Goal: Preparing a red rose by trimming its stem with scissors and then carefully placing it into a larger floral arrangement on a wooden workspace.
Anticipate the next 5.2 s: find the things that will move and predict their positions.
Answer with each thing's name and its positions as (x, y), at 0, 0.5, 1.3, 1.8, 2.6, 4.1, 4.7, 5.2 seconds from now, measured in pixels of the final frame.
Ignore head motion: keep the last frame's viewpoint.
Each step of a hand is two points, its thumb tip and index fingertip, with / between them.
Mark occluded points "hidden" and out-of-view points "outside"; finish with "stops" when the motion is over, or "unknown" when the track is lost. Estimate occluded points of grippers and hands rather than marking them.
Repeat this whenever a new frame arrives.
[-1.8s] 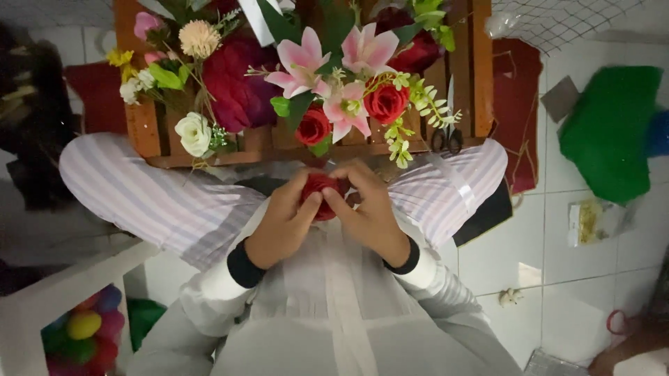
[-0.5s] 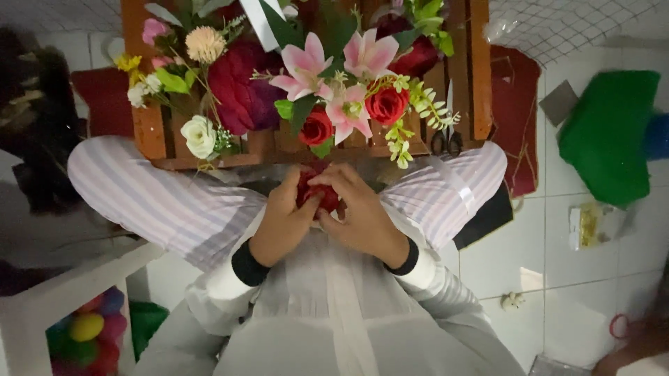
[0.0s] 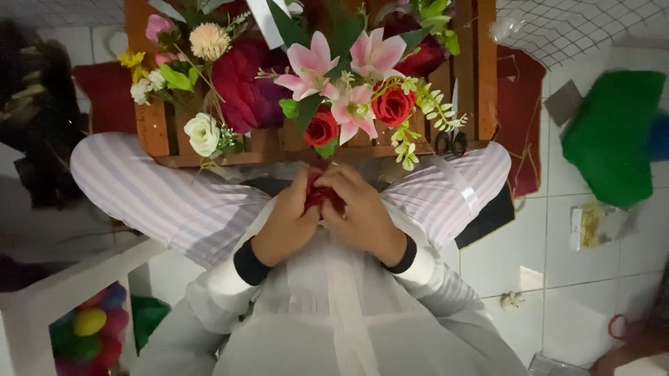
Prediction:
red artificial rose: (323, 192) (315, 192) (336, 187) (338, 198) (335, 197) (329, 188) (314, 198) (310, 208)
left hand: (312, 201)/(324, 184) (311, 188)/(318, 180) (261, 173)/(279, 149) (341, 199)/(343, 183) (330, 196)/(329, 177) (319, 186)/(326, 178) (320, 196)/(314, 170) (322, 222)/(321, 183)
right hand: (323, 198)/(313, 183) (336, 189)/(324, 168) (349, 187)/(337, 200) (332, 210)/(339, 208) (352, 234)/(347, 220) (338, 210)/(334, 211) (327, 203)/(332, 162) (326, 198)/(321, 190)

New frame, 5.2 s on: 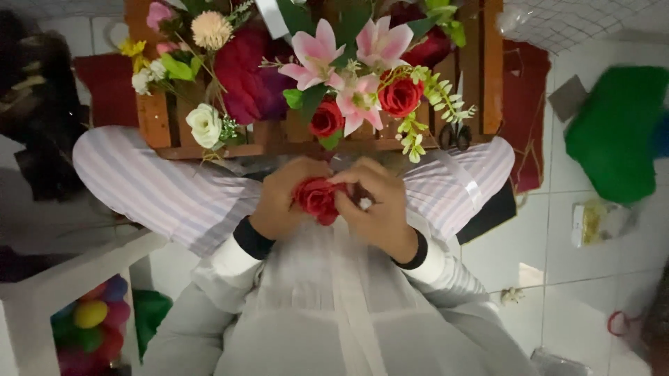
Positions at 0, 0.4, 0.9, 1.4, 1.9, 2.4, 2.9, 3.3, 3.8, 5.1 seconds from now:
red artificial rose: (319, 198) (320, 188) (316, 182) (310, 174) (329, 197) (326, 183) (319, 174) (316, 171) (327, 174) (324, 178)
left hand: (331, 212)/(330, 174) (334, 182)/(328, 162) (308, 173)/(321, 166) (293, 166)/(311, 167) (312, 195)/(333, 181) (331, 181)/(335, 176) (326, 179)/(324, 180) (303, 166)/(315, 173) (310, 174)/(329, 168) (328, 178)/(328, 171)
right hand: (336, 189)/(331, 180) (327, 193)/(329, 167) (335, 192)/(341, 155) (341, 181)/(349, 191) (330, 183)/(328, 178) (353, 192)/(333, 183) (320, 192)/(320, 185) (335, 198)/(338, 211) (327, 188)/(326, 173) (359, 198)/(357, 184)

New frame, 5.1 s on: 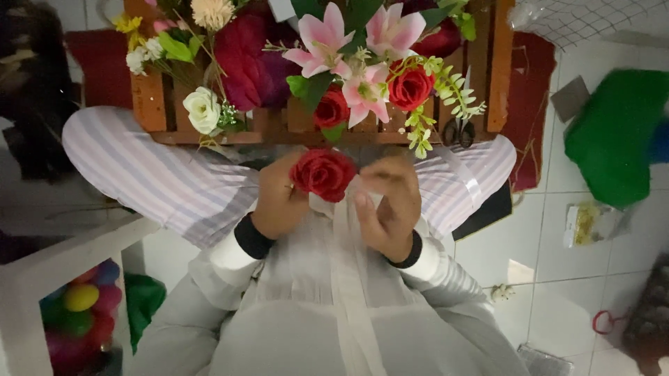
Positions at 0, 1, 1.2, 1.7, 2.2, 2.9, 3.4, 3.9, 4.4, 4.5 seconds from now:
red artificial rose: (323, 173) (322, 174) (319, 175) (330, 186) (321, 176) (323, 178) (330, 191) (328, 191) (331, 198) (335, 193)
left hand: (328, 173)/(328, 166) (321, 177)/(319, 183) (330, 182)/(320, 175) (326, 182)/(330, 166) (329, 186)/(319, 171) (329, 179)/(326, 174) (323, 184)/(330, 179) (327, 190)/(331, 169) (332, 198)/(332, 188) (318, 175)/(328, 174)
right hand: (359, 194)/(357, 180) (356, 174)/(361, 170) (358, 174)/(354, 161) (343, 182)/(343, 173) (345, 173)/(343, 150) (341, 178)/(342, 172) (342, 180)/(324, 165) (338, 181)/(348, 181) (340, 193)/(340, 167) (347, 190)/(341, 168)

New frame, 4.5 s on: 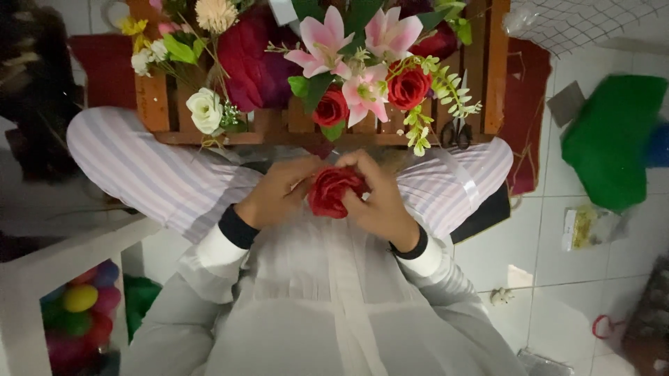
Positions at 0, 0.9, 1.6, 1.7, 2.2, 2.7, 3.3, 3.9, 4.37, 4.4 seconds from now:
red artificial rose: (334, 191) (319, 181) (320, 184) (317, 174) (322, 178) (321, 179) (319, 172) (316, 163) stops
left hand: (318, 173)/(327, 173) (312, 177)/(325, 166) (319, 177)/(326, 173) (310, 172)/(318, 173) (310, 164)/(322, 161) (305, 164)/(324, 163) (303, 162)/(319, 154) (301, 152)/(309, 139) stops
right hand: (346, 188)/(341, 166) (346, 171)/(339, 145) (345, 177)/(345, 173) (361, 177)/(358, 174) (326, 177)/(328, 155) (330, 171)/(325, 164) (352, 174)/(343, 164) (337, 171)/(317, 161) (326, 167)/(325, 157) (327, 166)/(327, 157)

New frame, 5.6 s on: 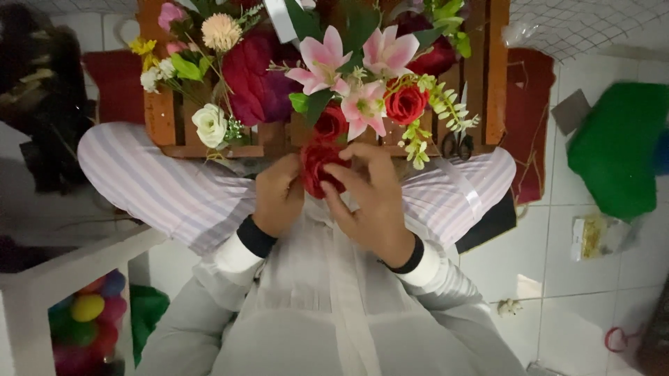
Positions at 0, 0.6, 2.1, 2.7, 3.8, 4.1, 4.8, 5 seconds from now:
red artificial rose: (324, 169) (327, 176) (335, 178) (322, 168) (310, 160) (314, 163) (319, 170) (316, 175)
left hand: (304, 163)/(314, 166) (327, 186)/(325, 166) (320, 174)/(333, 174) (307, 165)/(319, 161) (297, 158)/(313, 154) (297, 159)/(311, 157) (305, 170)/(316, 165) (299, 171)/(310, 165)
right hand: (323, 179)/(323, 167) (334, 185)/(327, 187) (341, 183)/(335, 186) (334, 181)/(325, 171) (323, 187)/(317, 186) (315, 199)/(320, 171) (332, 196)/(333, 190) (342, 199)/(346, 200)

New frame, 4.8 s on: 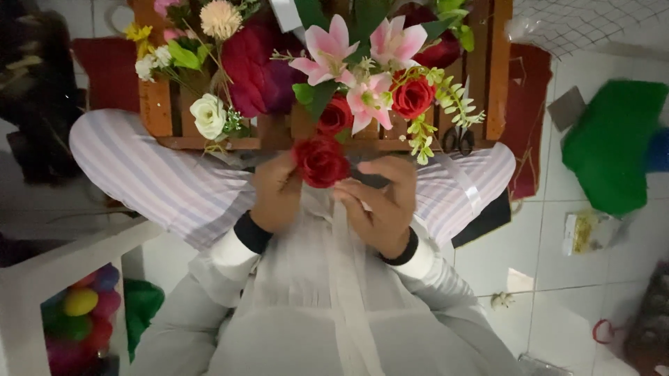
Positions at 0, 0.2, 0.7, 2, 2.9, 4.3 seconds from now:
red artificial rose: (321, 162) (317, 167) (331, 180) (337, 180) (341, 183) (317, 189)
left hand: (307, 162)/(318, 157) (300, 163)/(312, 157) (319, 171)/(328, 161) (315, 169)/(328, 168) (315, 173)/(326, 172) (335, 196)/(336, 184)
right hand: (334, 189)/(336, 182) (345, 192)/(349, 193) (332, 186)/(332, 154) (352, 169)/(340, 153) (353, 177)/(364, 175) (338, 183)/(327, 168)

